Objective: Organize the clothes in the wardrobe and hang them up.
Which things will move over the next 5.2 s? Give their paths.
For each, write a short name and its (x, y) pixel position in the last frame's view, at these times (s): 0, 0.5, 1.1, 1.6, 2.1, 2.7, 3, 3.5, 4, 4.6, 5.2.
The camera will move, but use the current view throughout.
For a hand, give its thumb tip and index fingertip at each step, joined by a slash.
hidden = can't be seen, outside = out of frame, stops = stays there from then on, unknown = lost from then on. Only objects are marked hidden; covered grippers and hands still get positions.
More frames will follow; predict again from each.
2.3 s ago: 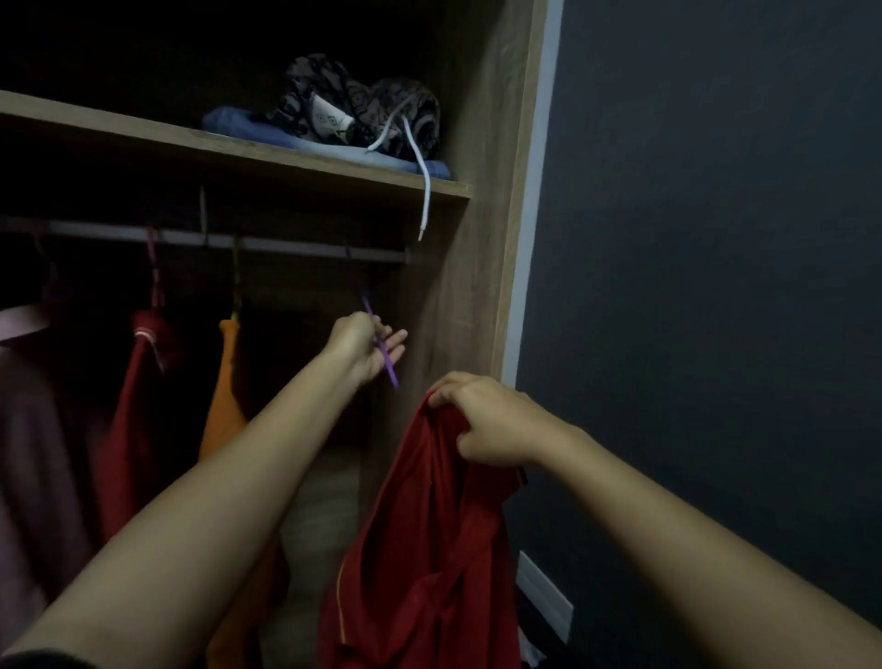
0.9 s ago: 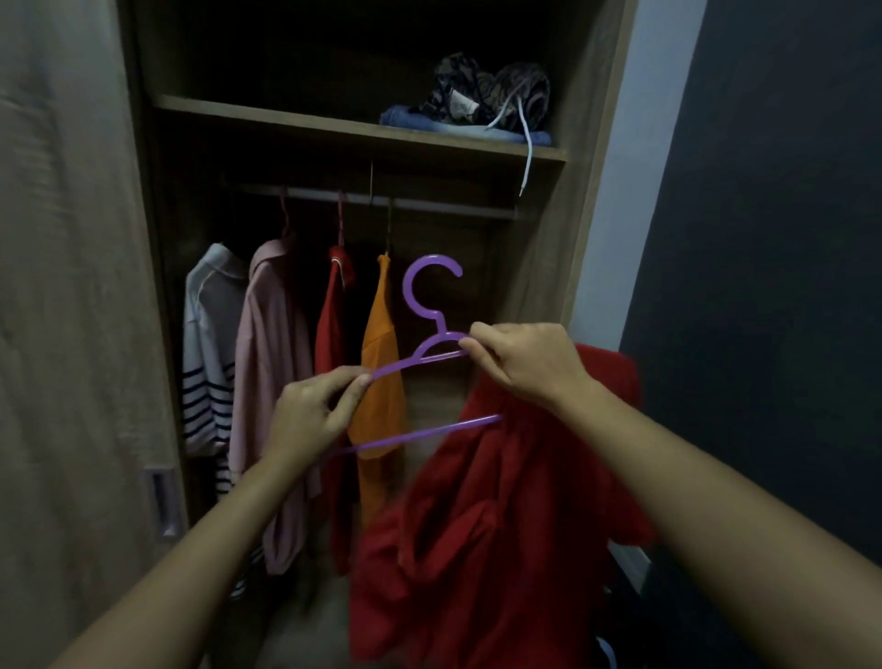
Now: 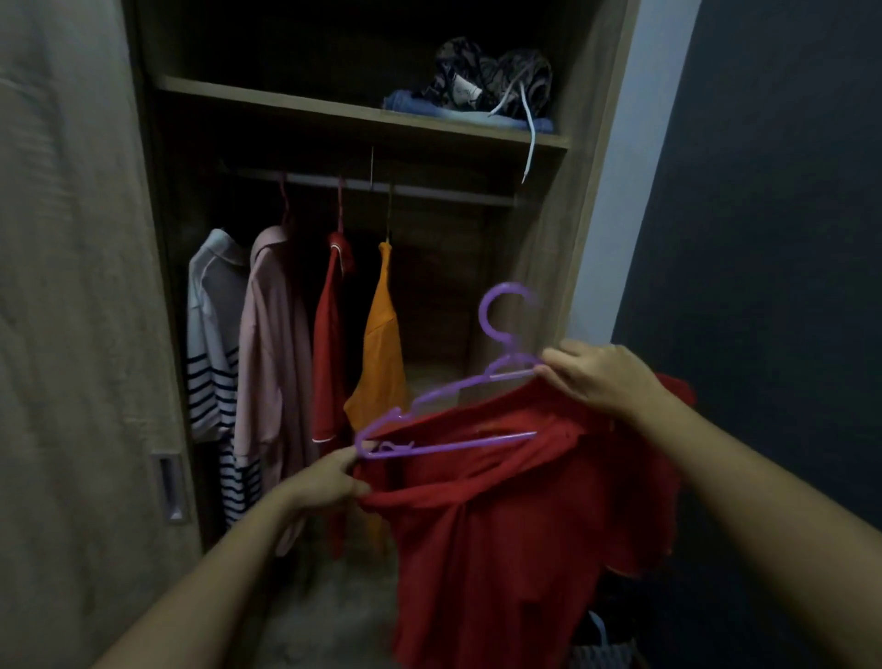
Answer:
red polo shirt with yellow trim: (510, 531) (465, 542) (418, 516) (457, 414) (452, 290) (426, 270) (516, 292) stops
purple plastic hanger: (507, 379) (477, 392) (445, 378) (471, 295) (461, 223) (444, 222) (431, 204) hidden hidden hidden hidden
elephant-patterned drawstring shorts: (489, 80) (489, 80) (489, 80) (489, 80) (489, 80) (489, 80) (489, 80) (490, 74) (480, 33) (528, 152) (498, 268)
left hand: (364, 501)/(385, 460) (405, 412)/(392, 380) (371, 392)/(337, 407) (463, 318)/(424, 321) (397, 260)/(376, 238) (396, 269)/(393, 246) (418, 126)/(421, 128) (449, 107)/(435, 76) (474, 79)/outside (540, 100)/(536, 65) (497, 186)/(497, 122)
right hand: (537, 362)/(551, 364) (506, 392)/(518, 414) (531, 409)/(520, 385) (474, 279)/(460, 288) (446, 246)/(447, 233) (433, 242)/(432, 243) (453, 153)/(457, 165) (462, 99)/(466, 69) outside (597, 40)/(596, 17) (528, 326)/(532, 300)

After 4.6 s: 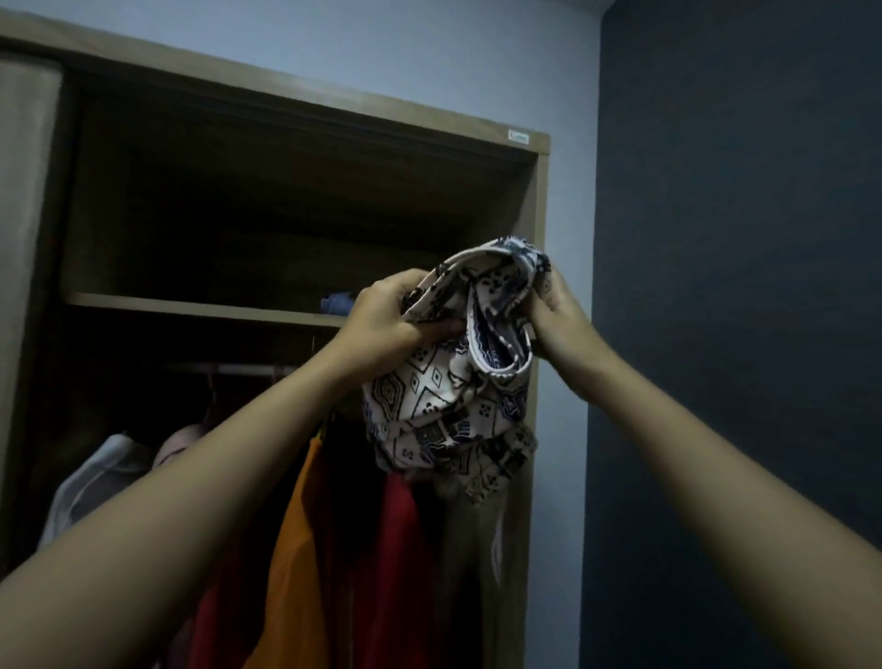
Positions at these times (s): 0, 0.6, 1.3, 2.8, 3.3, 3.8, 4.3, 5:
elephant-patterned drawstring shorts: (455, 372) (431, 502) outside outside outside outside outside outside
left hand: (462, 325)/(454, 293) (426, 406)/(422, 339) (445, 555)/(448, 525) (316, 594)/(338, 538) (298, 616)/(302, 625) (411, 630)/(419, 632) (400, 611)/(422, 593) outside
right hand: (508, 276)/(505, 254) (479, 572)/(481, 534) (476, 552)/(462, 473) (570, 570)/(571, 545) (542, 631)/(530, 629) (429, 625)/(419, 622) (415, 632)/(426, 592) (385, 577)/(394, 524)

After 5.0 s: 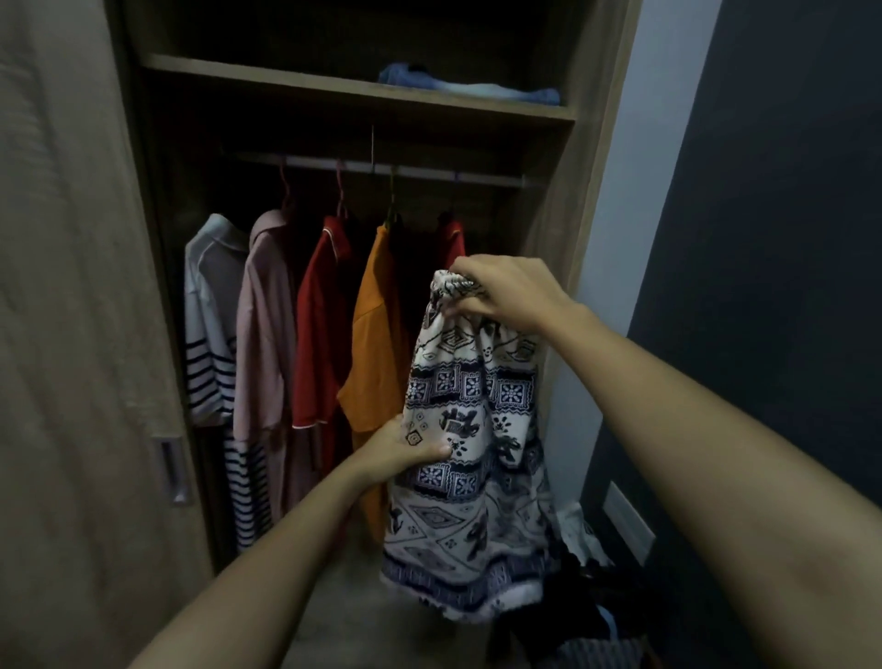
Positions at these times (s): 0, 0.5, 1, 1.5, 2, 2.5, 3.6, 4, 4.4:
elephant-patterned drawstring shorts: (471, 448) (463, 383) (485, 396) (452, 412) (428, 410) (415, 409) (419, 433) (412, 462) (422, 444)
left hand: (450, 452)/(448, 425) (408, 464)/(395, 436) (417, 464)/(397, 475) (352, 447)/(344, 441) (320, 445)/(317, 440) (265, 432)/(267, 429) (416, 317)/(421, 327) (418, 312)/(421, 319) (417, 317)/(405, 312)
right hand: (446, 307)/(453, 274) (498, 245)/(516, 230) (506, 240)/(525, 228) (533, 281)/(530, 267) (529, 278)/(525, 266) (532, 285)/(529, 276) (423, 320)/(414, 338) (440, 305)/(410, 342) (426, 325)/(416, 341)

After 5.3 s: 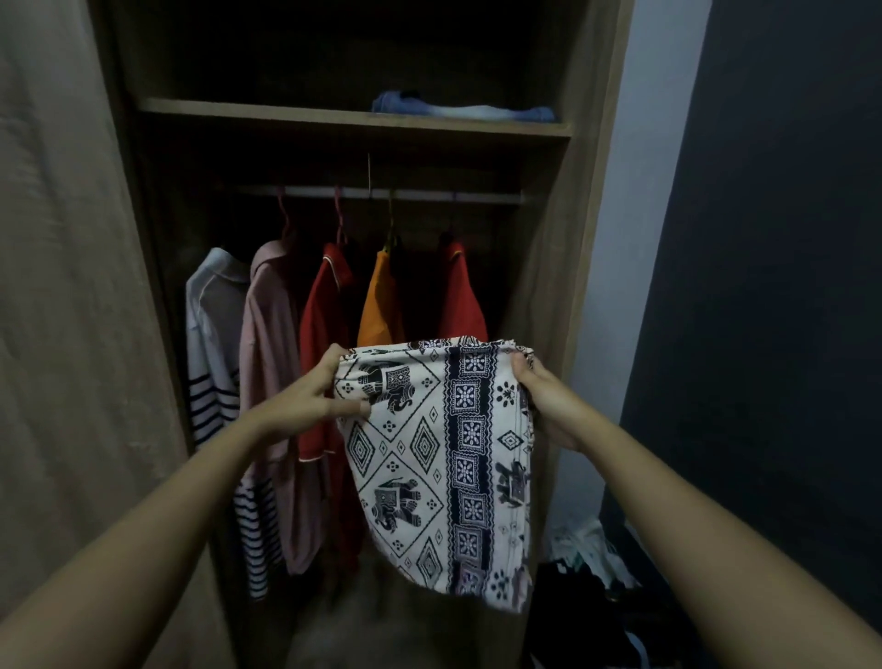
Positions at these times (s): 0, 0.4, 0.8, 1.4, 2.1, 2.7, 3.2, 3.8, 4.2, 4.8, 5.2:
elephant-patterned drawstring shorts: (438, 466) (402, 490) (430, 469) (442, 464) (402, 466) (410, 252) (379, 30) (455, 72) (466, 79) stops
left hand: (372, 416)/(362, 378) (354, 387)/(342, 383) (370, 401)/(383, 383) (385, 465)/(382, 400) (343, 449)/(349, 429) (330, 260)/(342, 220) (314, 10)/outside (408, 72)/(413, 46) (433, 82)/(439, 65) (429, 63)/(422, 90) (427, 28)/(425, 7)
right hand: (510, 352)/(494, 357) (491, 408)/(479, 435) (496, 417)/(482, 423) (501, 418)/(491, 419) (450, 466)/(460, 398) (486, 275)/(476, 225) (451, 28)/outside (509, 92)/(502, 31) (501, 101)/(514, 89) (493, 60)/(506, 76) (489, 13)/outside

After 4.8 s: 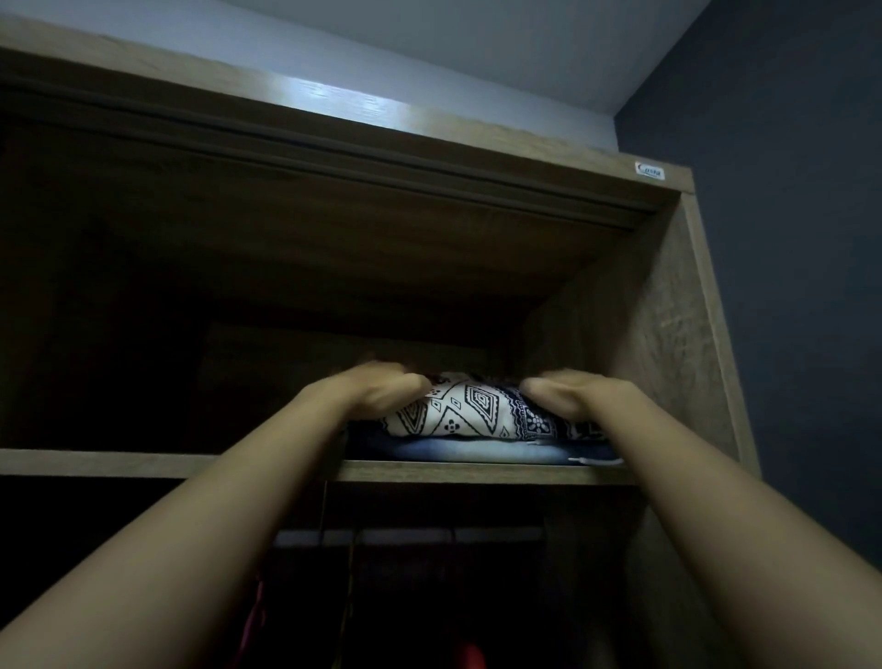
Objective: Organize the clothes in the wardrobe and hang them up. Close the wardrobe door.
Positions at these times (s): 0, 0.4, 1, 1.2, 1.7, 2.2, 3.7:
left hand: (432, 379)/(419, 408) (441, 348)/(432, 323) outside unknown
right hand: (517, 379)/(525, 392) (521, 335)/(537, 318) unknown

